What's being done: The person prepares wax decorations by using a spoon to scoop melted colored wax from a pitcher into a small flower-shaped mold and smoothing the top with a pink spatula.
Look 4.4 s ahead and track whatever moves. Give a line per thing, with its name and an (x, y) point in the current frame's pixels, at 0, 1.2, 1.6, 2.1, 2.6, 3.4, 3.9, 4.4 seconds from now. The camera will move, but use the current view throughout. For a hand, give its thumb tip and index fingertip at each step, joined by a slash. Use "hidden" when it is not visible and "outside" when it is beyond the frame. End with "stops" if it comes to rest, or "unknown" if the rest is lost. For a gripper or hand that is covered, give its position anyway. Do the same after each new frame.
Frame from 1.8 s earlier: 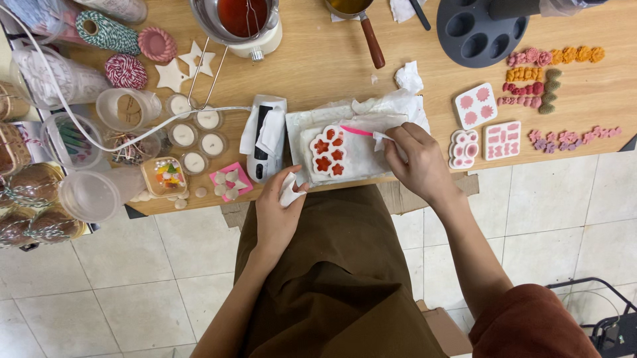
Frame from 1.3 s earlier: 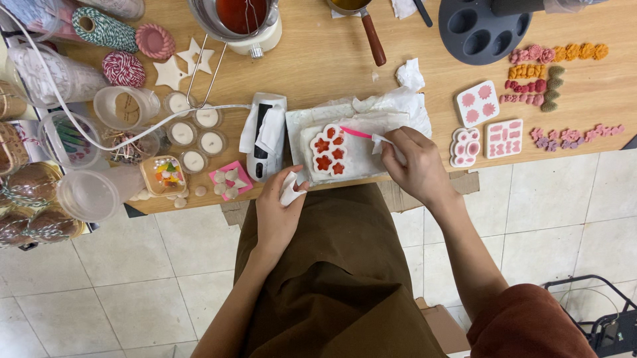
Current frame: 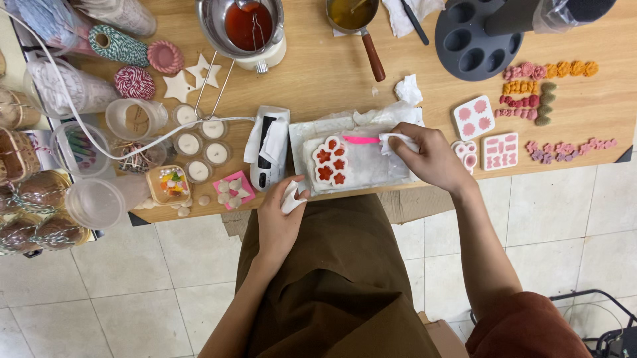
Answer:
pink spatula with tissue-wrapped handle: (372, 140) (373, 142) (349, 61) (292, 34) (324, 34) (332, 61) (287, 32) (305, 31)
folded white tissue: (292, 198) (291, 200) (279, 200) (263, 204) (263, 207) (272, 208) (257, 199) (261, 200)
left hand: (307, 193)/(300, 179) (306, 196)/(296, 181) (293, 196)/(284, 178) (274, 201)/(265, 183) (271, 206)/(264, 185) (285, 204)/(276, 187) (267, 196)/(255, 178) (269, 199)/(260, 180)
right hand: (393, 142)/(391, 139) (391, 140)/(391, 142) (364, 77)/(374, 73) (324, 50)/(309, 36) (360, 55)/(337, 34) (352, 77)/(351, 70) (319, 49)/(293, 30) (348, 58)/(318, 35)

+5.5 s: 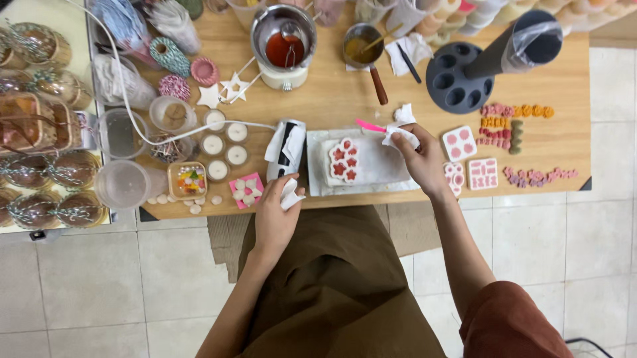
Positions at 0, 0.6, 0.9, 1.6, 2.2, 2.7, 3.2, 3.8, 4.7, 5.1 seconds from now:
pink spatula with tissue-wrapped handle: (380, 129) (382, 153) (371, 157) (371, 158) (370, 158) (370, 157) (369, 158) (389, 154) (338, 40) (326, 50)
folded white tissue: (291, 195) (303, 193) (307, 190) (306, 190) (306, 191) (304, 191) (302, 192) (302, 192) (294, 196) (290, 197)
left hand: (301, 192)/(295, 176) (314, 192)/(306, 172) (317, 190)/(309, 167) (317, 190)/(309, 170) (317, 190)/(308, 171) (317, 189)/(307, 170) (315, 190)/(305, 171) (310, 195)/(304, 172) (302, 197)/(296, 177) (296, 200)/(292, 179)
right hand: (395, 135)/(393, 136) (397, 159)/(397, 166) (383, 166)/(381, 174) (381, 168)/(380, 177) (378, 167)/(379, 175) (377, 167)/(380, 174) (377, 168)/(380, 176) (400, 165)/(401, 174) (346, 49)/(348, 40) (348, 66)/(335, 54)

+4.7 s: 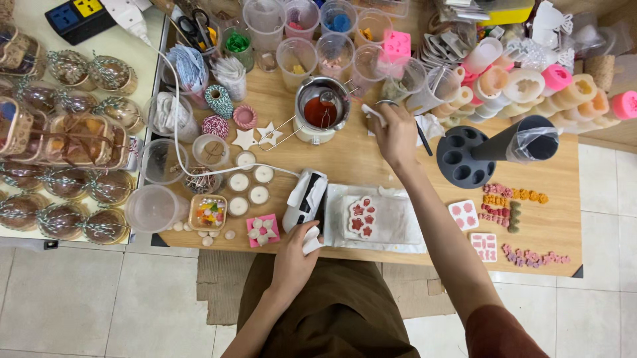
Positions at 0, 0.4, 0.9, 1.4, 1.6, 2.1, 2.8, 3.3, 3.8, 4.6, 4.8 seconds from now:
pink spatula with tissue-wrapped handle: (366, 109) (353, 115) (364, 118) (392, 154) (405, 190) (397, 204) (395, 210) (394, 211) stops
folded white tissue: (312, 241) (307, 242) (306, 243) (311, 245) (316, 250) (324, 251) (326, 249) (329, 248) (336, 247) stops
left hand: (319, 242)/(315, 223) (313, 245)/(311, 224) (312, 246)/(310, 225) (319, 248)/(315, 228) (321, 252)/(320, 232) (332, 253)/(329, 235) (336, 249)/(329, 233) (342, 248)/(327, 212) (349, 250)/(342, 215) (349, 254)/(343, 220) (349, 254)/(345, 220)
right hand: (372, 117)/(374, 110) (372, 131)/(361, 120) (384, 139)/(373, 126) (408, 161)/(409, 163) (422, 196)/(422, 191) (414, 210)/(415, 203) (411, 215)/(412, 210) stops

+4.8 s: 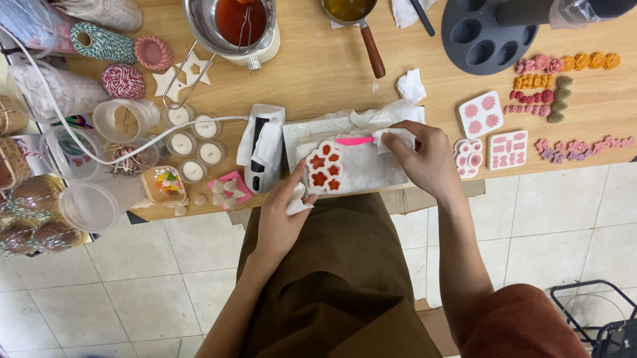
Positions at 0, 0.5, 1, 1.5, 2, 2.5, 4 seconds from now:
pink spatula with tissue-wrapped handle: (366, 140) (363, 148) (361, 152) (366, 152) stops
right hand: (391, 140)/(390, 132) (386, 151)/(387, 143) (379, 155)/(381, 148) (388, 161)/(387, 152) (389, 168)/(387, 158) stops

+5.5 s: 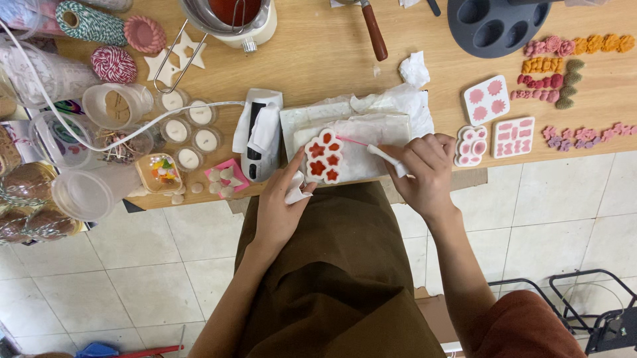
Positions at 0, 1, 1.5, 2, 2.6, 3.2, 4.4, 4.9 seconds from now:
pink spatula with tissue-wrapped handle: (364, 145) (368, 136) (366, 138) (368, 135) (366, 128) (356, 104) outside outside
folded white tissue: (296, 189) (297, 186) (286, 184) (323, 115) (322, 115) (302, 92) (205, 50) (196, 54)
left hand: (316, 186)/(301, 150) (318, 184)/(301, 146) (304, 176)/(286, 144) (308, 124)/(341, 110) (314, 125)/(338, 110) (305, 99)/(327, 86) (209, 56)/(204, 28) outside
right hand: (385, 158)/(387, 147) (389, 152)/(387, 140) (386, 152)/(384, 141) (386, 149)/(384, 138) (387, 144)/(384, 132) (381, 121)/(377, 108) outside outside

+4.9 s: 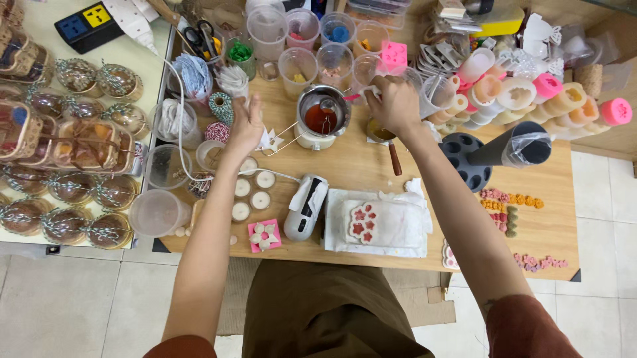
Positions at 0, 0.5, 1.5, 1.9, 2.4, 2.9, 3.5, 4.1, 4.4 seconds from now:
pink spatula with tissue-wrapped handle: (358, 95) (356, 89) (360, 93) (359, 97) (363, 99) (362, 92) (364, 103) (360, 107) (358, 112)
folded white tissue: (265, 139) (269, 123) (290, 133) (286, 135) (283, 129) (305, 149) (316, 151) stops
left hand: (258, 95)/(242, 90) (272, 113)/(271, 107) (295, 121)/(285, 116) (288, 127)/(290, 123) (277, 113)/(286, 120) (303, 135)/(311, 140) (317, 147)/(325, 150) (320, 147)/(330, 151) (320, 148)/(330, 152)
right hand: (368, 93)/(374, 89) (367, 87)/(374, 82) (371, 95)/(373, 85) (370, 97)/(374, 89) (375, 100)/(379, 93) (374, 92)/(374, 84) (378, 105)/(381, 97) (374, 103)/(378, 96) (368, 113)/(375, 108)

